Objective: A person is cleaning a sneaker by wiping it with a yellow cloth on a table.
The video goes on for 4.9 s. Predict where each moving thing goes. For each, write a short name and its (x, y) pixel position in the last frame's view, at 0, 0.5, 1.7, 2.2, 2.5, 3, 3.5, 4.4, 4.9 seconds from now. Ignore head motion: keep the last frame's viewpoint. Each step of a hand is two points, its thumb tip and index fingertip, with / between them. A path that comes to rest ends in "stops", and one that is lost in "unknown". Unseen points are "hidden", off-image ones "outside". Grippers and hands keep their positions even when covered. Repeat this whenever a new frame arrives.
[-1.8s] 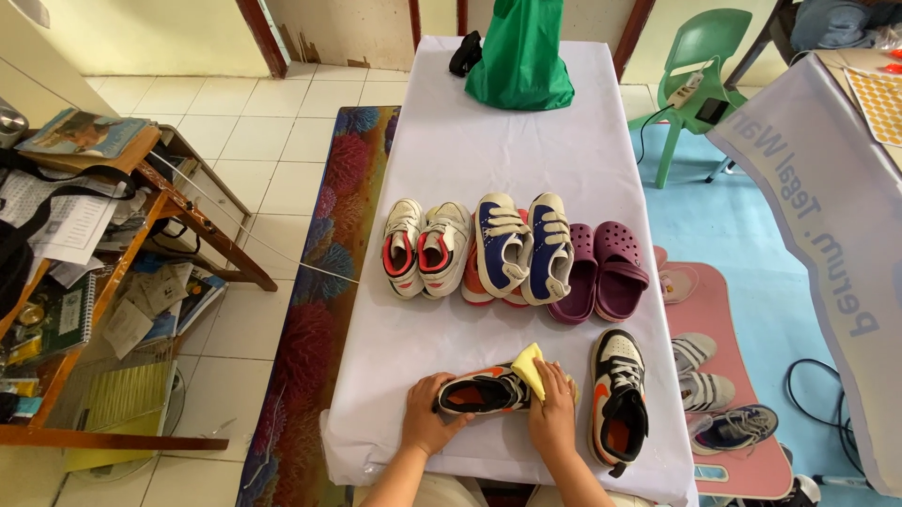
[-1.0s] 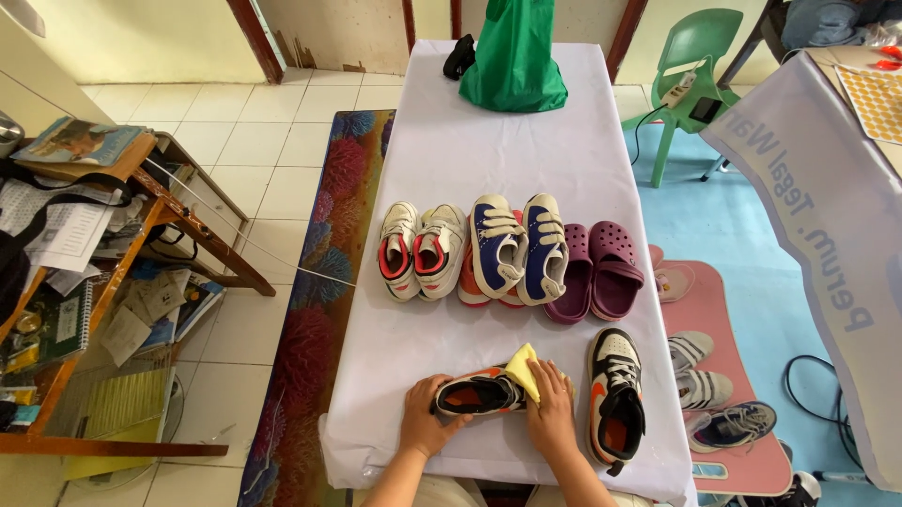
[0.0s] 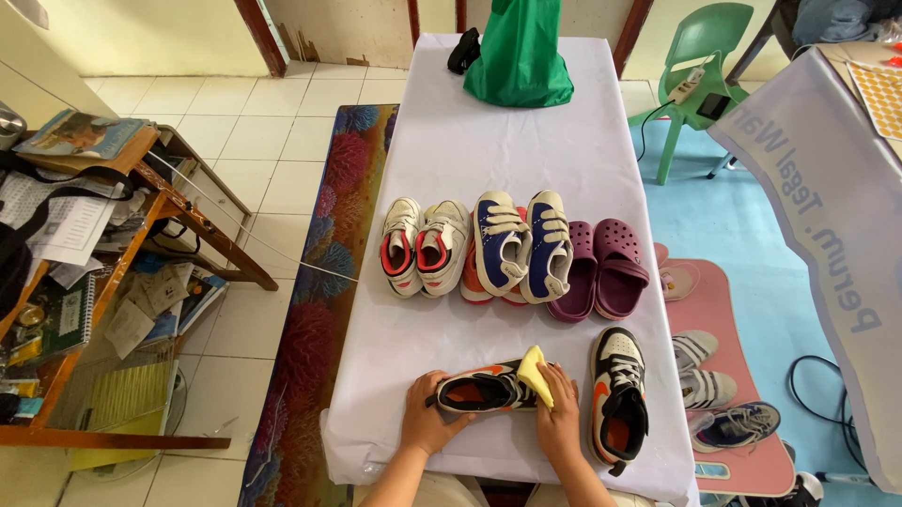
right hand: (543, 394)/(539, 367) (534, 410)/(522, 371) (539, 402)/(533, 368) (542, 415)/(528, 377) (550, 415)/(536, 370) (546, 417)/(537, 374) (550, 400)/(543, 361) (553, 404)/(549, 370) (554, 404)/(549, 370)

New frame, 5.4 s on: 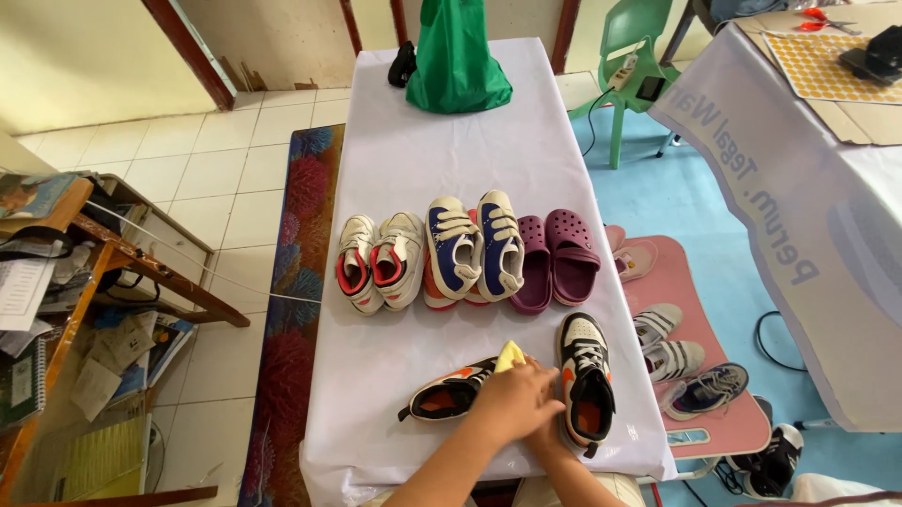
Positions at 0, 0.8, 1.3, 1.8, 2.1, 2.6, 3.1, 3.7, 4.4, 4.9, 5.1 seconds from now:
left hand: (565, 405)/(557, 371) (591, 409)/(577, 379) (588, 441)/(560, 426) (486, 384)/(484, 355) (415, 430)/(393, 386) (432, 419)/(413, 386) (436, 418)/(415, 385) (434, 419)/(417, 385) (444, 420)/(421, 379) (444, 412)/(426, 385) (443, 399)/(436, 396)
right hand: (521, 405)/(521, 379) (563, 432)/(563, 409) (516, 394)/(517, 371) (520, 392)/(515, 364) (522, 395)/(515, 363) (522, 396)/(516, 363) (523, 395)/(515, 364) (523, 395)/(516, 364) (521, 394)/(516, 364) (520, 388)/(520, 360) (523, 386)/(525, 358)

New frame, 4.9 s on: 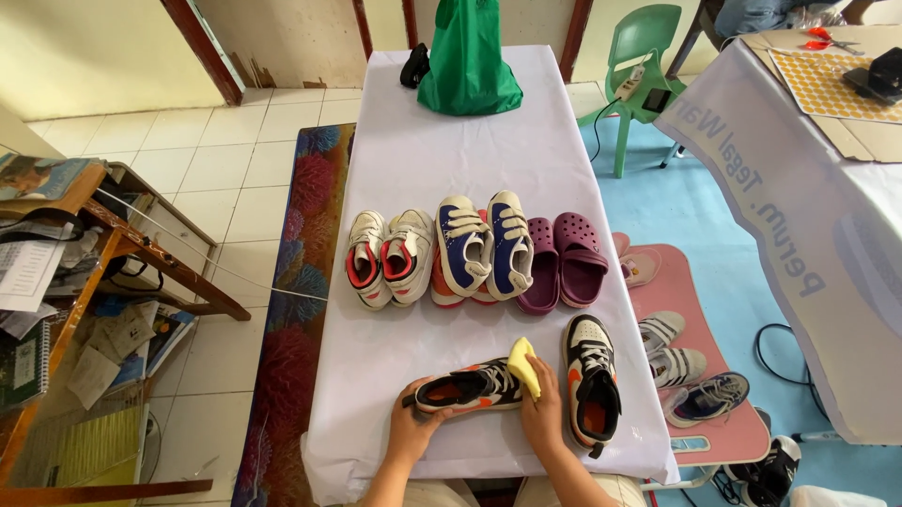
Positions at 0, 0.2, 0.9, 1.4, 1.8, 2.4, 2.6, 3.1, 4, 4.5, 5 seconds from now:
black, white and orange sneaker: (475, 387) (477, 389) (474, 383) (473, 381) (475, 380) (487, 396) (483, 397) (484, 402) (484, 415) (483, 404) (484, 406)
yellow cloth: (524, 366) (529, 365) (495, 391) (483, 385) (459, 413) (444, 415) (479, 391) (523, 381) (528, 401) (511, 414) (496, 429)
left hand: (451, 408)/(434, 380) (451, 395)/(443, 392) (416, 378)/(443, 396) (417, 378)/(441, 390) (420, 380)/(436, 404) (428, 402)/(434, 405) (427, 399)/(436, 413) (427, 401)/(435, 420) (443, 421)/(442, 407) (426, 407)/(433, 421) (421, 410)/(442, 404)
right hand: (527, 387)/(528, 359) (530, 384)/(533, 356) (510, 418)/(481, 382) (486, 414)/(462, 379) (474, 438)/(436, 410) (456, 422)/(400, 405) (500, 413)/(458, 370) (526, 407)/(509, 369) (532, 428)/(520, 389) (514, 447)/(494, 407) (497, 454)/(475, 420)

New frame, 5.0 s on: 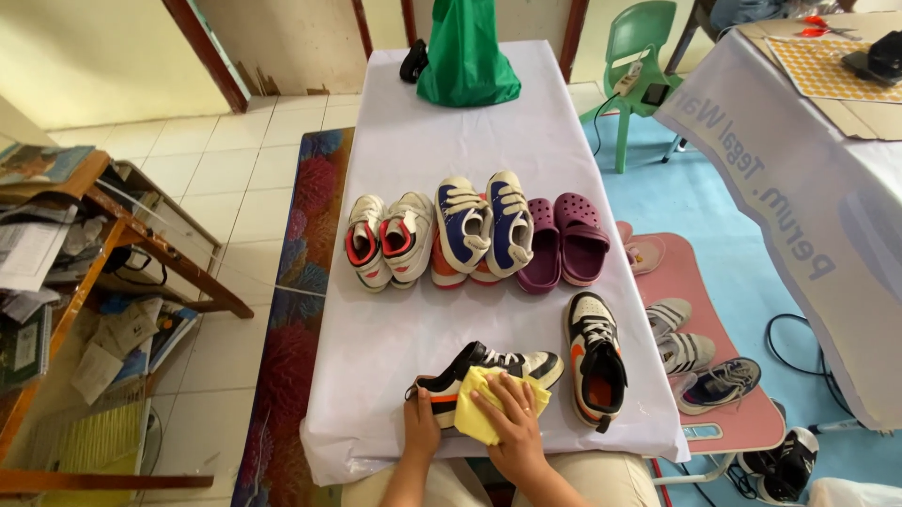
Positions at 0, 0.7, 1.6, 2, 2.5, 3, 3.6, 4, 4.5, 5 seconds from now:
yellow cloth: (496, 403) (507, 400) (496, 402) (483, 409) (529, 386) (522, 390) (524, 387) (496, 399) (529, 375) (498, 395)
right hand: (497, 428)/(474, 392) (497, 421)/(494, 390) (478, 425)/(480, 394) (489, 426)/(466, 398) (535, 409)/(518, 373) (524, 423)/(510, 381) (525, 416)/(512, 376) (493, 426)/(484, 388) (531, 396)/(523, 366) (493, 419)/(485, 385)

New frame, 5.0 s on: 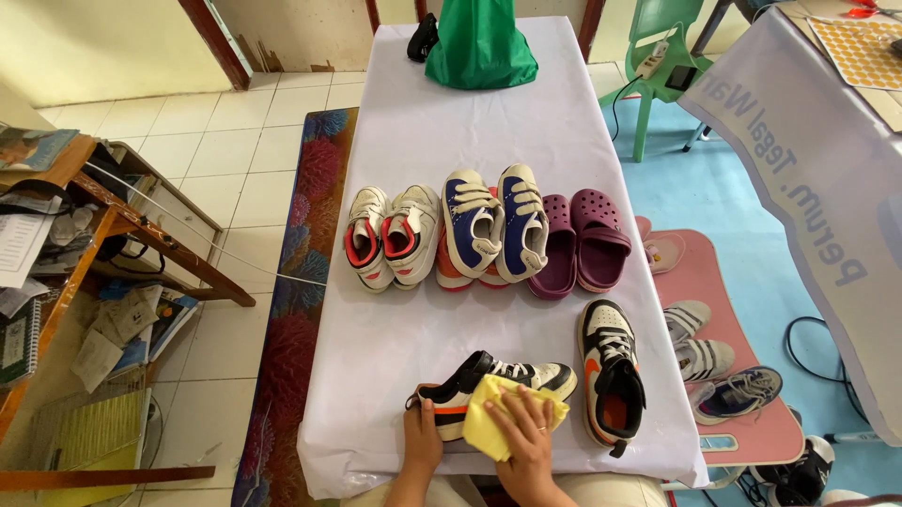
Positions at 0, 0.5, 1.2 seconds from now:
yellow cloth: (506, 414) (527, 401) (492, 424)
right hand: (500, 438)/(492, 404) (527, 430)/(520, 389) (497, 454)/(476, 411)

